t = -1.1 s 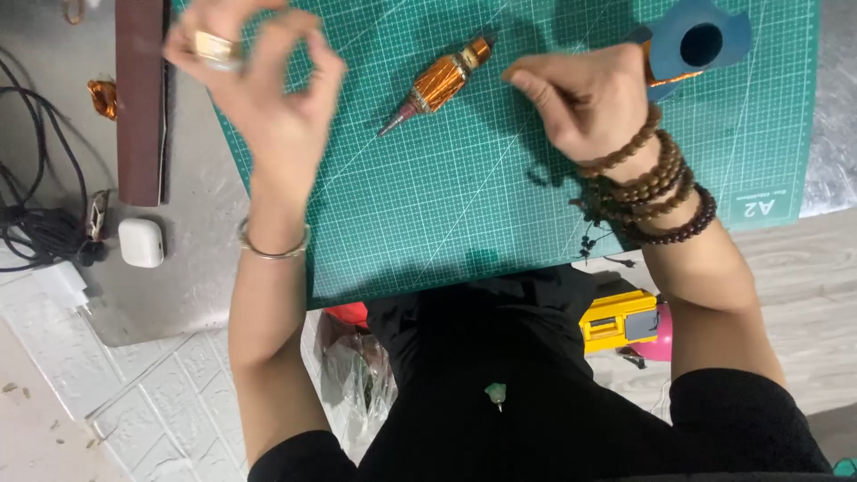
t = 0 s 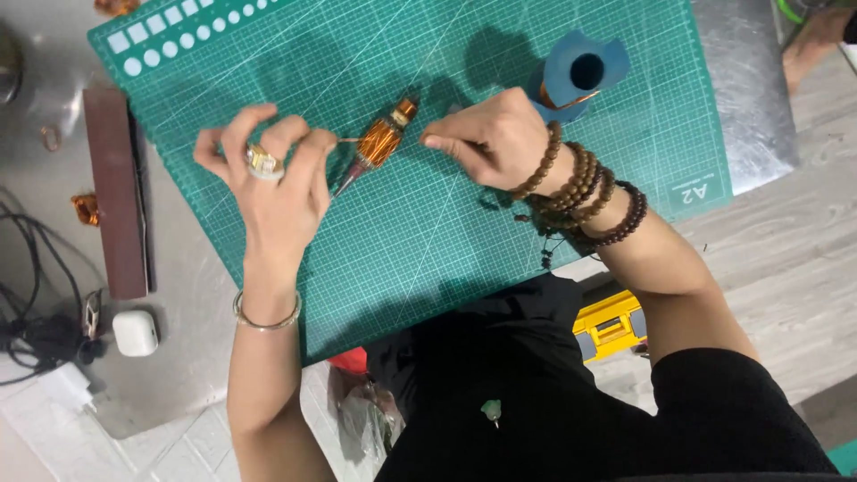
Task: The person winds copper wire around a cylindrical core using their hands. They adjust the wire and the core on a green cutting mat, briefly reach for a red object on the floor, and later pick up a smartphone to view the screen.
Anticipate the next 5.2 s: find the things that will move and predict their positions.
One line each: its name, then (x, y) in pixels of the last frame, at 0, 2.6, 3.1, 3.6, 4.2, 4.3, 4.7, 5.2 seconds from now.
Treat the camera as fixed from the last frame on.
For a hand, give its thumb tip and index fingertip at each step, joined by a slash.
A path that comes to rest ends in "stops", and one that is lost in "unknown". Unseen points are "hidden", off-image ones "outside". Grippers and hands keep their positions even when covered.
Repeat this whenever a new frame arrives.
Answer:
copper-wound cylindrical core: (380, 139) (364, 149) (367, 152) (369, 154) (364, 155) stops
thin copper wire strand: (351, 139) hidden (424, 137) (417, 141) (422, 155) (423, 156) (425, 165) (421, 168)
left hand: (314, 125)/(329, 145) (383, 163)/(361, 138) unknown
right hand: (426, 144)/(424, 143) (465, 101)/(466, 104) (450, 132)/(450, 133) (436, 128)/(438, 136) (440, 141)/(445, 145) (442, 140)/(446, 146) (442, 147)/(445, 154) (440, 150)/(442, 160)

